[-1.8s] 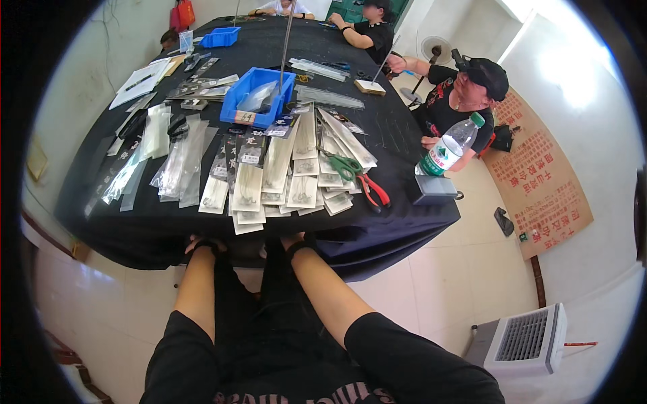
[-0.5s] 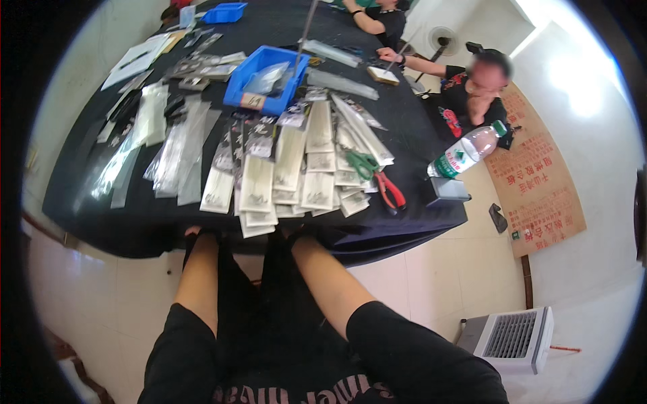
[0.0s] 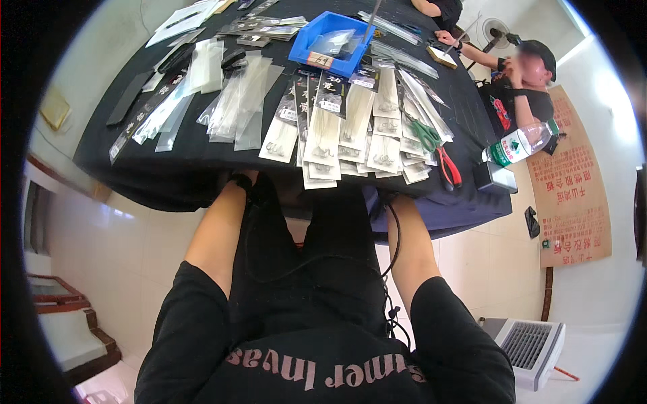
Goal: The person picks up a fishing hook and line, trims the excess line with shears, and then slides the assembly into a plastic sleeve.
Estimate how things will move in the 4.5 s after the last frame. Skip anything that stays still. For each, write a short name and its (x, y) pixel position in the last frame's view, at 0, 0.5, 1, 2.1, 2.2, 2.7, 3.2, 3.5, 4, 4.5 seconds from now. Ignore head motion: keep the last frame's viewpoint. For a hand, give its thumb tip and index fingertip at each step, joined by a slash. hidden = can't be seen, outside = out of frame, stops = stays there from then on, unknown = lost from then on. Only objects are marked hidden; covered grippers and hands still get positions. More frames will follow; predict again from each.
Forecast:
left hand: (265, 170)/(256, 160) (280, 183)/(272, 173) (244, 176)/(236, 164) (272, 213)/(265, 201) (274, 214)/(266, 202) (274, 205)/(266, 194) (265, 194)/(257, 185) (258, 200)/(251, 192) (255, 210)/(251, 204) (249, 207)/(247, 202)
right hand: (380, 155)/(384, 150) (386, 193)/(388, 186) (388, 188)/(372, 182) (378, 222)/(371, 217) (377, 221)/(369, 217) (375, 201)/(365, 203) (363, 192)/(352, 196) (365, 210)/(358, 214) (397, 251)/(392, 251) (471, 126)/(472, 131)

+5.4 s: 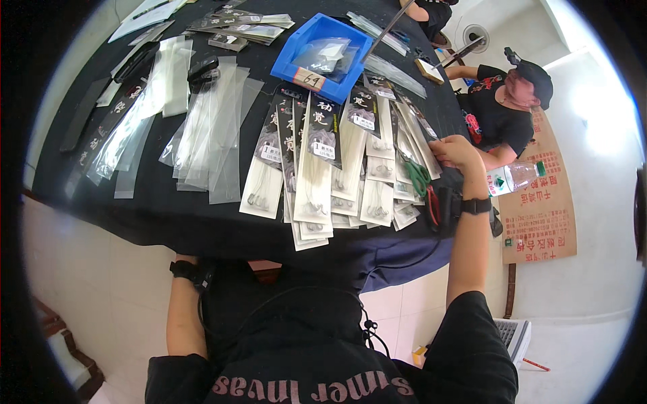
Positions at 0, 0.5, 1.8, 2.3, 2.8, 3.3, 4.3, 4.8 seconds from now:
fishing hooks with thin green line: hidden hidden (321, 284) (317, 293) (314, 274) (312, 272) (307, 273) (307, 264)
left hand: (203, 229)/(201, 224) (201, 230)/(199, 224) (314, 284)/(306, 279) (312, 291)/(307, 292) (306, 275)/(305, 276) (304, 274)/(306, 272) (302, 273)/(297, 276) (298, 271)/(295, 271)
right hand: (429, 142)/(432, 153) (428, 145)/(433, 153) (332, 288)/(336, 279) unknown

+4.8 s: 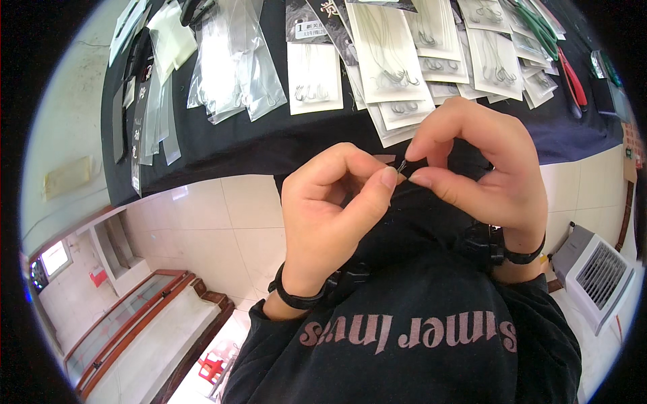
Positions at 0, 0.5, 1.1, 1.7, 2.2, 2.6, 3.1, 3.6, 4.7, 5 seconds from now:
fishing hooks with thin green line: (401, 168) (402, 186) (396, 180) (408, 176) (414, 171) (413, 171) (409, 176) (409, 178) (411, 186) (412, 194)
left hand: (390, 179)/(386, 179) (391, 187)/(386, 186) (392, 185)/(388, 184) (388, 181)/(399, 178) (391, 189)/(397, 167) (389, 185)/(393, 171) (390, 183)/(390, 176) (393, 186)/(390, 178) (397, 196)/(391, 189) (399, 204)/(392, 194)
right hand: (423, 175)/(423, 158) (411, 192)/(417, 178) (413, 189)/(412, 173) (417, 181)/(417, 159) (423, 177)/(423, 155) (422, 177)/(422, 155) (420, 180)/(417, 160) (418, 181)/(419, 162) (424, 179)/(425, 167) (422, 188)/(423, 177)

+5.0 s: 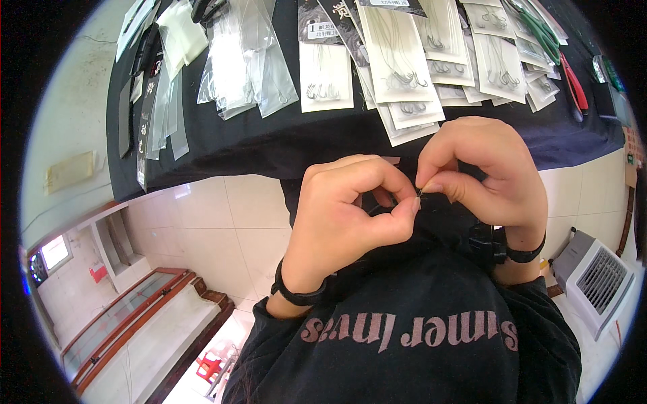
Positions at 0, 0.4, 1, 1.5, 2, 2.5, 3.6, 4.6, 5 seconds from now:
fishing hooks with thin green line: (420, 193) (424, 198) (423, 200) (421, 192) (421, 185) (418, 177) (418, 180) (419, 185) (420, 189)
left hand: (406, 203)/(399, 193) (411, 214)/(408, 203) (413, 213)/(410, 205) (409, 202)/(409, 201) (406, 192)/(404, 195) (405, 184)/(407, 184) (403, 186)/(411, 179) (405, 197)/(404, 182) (397, 194)/(398, 184)
right hand: (430, 187)/(431, 176) (430, 187)/(434, 178) (427, 189)/(428, 180) (425, 187)/(428, 173) (429, 182)/(430, 169) (423, 174)/(422, 161) (426, 175)/(428, 164) (429, 178)/(428, 169) (435, 182)/(433, 175)

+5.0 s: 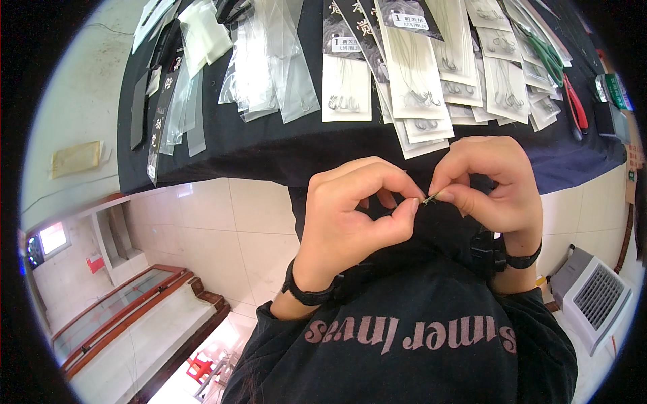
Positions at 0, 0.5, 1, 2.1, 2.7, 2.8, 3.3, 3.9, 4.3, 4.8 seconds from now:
fishing hooks with thin green line: (428, 199) (447, 190) (498, 173) (522, 180) (536, 198) (521, 187) (515, 184) (510, 178) (504, 164) (502, 161)
left hand: (406, 203)/(408, 194) (400, 196)/(398, 197) (348, 195)/(350, 180) (282, 320)/(339, 334) (467, 272)/(476, 118) (475, 186)/(493, 136) (502, 191)/(507, 192) (493, 183)/(494, 185) (485, 172)/(486, 172) (481, 171)/(482, 170)
right hand: (443, 193)/(441, 187) (457, 186)/(460, 179) (508, 164)/(510, 161) (520, 159)/(524, 155) (537, 188)/(545, 183) (527, 180)/(534, 173) (514, 175)/(522, 169) (514, 180)/(521, 157) (505, 179)/(518, 165) (513, 167)/(520, 159)

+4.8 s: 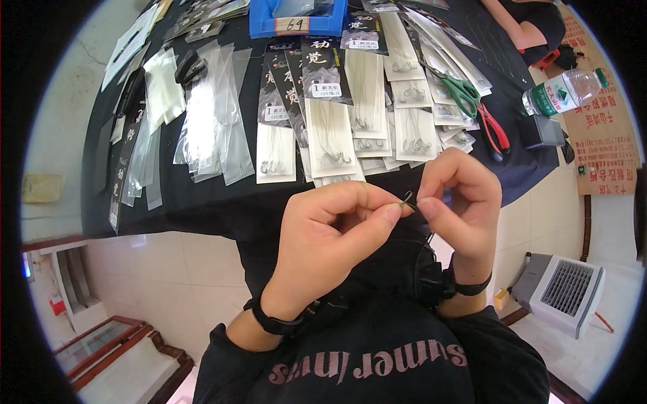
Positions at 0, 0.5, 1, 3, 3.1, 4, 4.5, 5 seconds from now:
fishing hooks with thin green line: (407, 200) (403, 201) (401, 198) (393, 208) (393, 208) (393, 211) (394, 214) (395, 223)
left hand: (389, 211)/(392, 210) (387, 209)/(391, 209) (386, 211)/(387, 207) (383, 224)/(380, 220) (382, 225)/(380, 221) (379, 226)/(377, 222) (383, 230)/(380, 225) (384, 237)/(380, 231)
right hand: (418, 203)/(424, 194) (417, 205)/(414, 183) (420, 208)/(420, 193) (409, 217)/(416, 213) (410, 218)/(417, 214) (414, 214)/(417, 206) (408, 223)/(414, 216) (408, 236)/(415, 223)

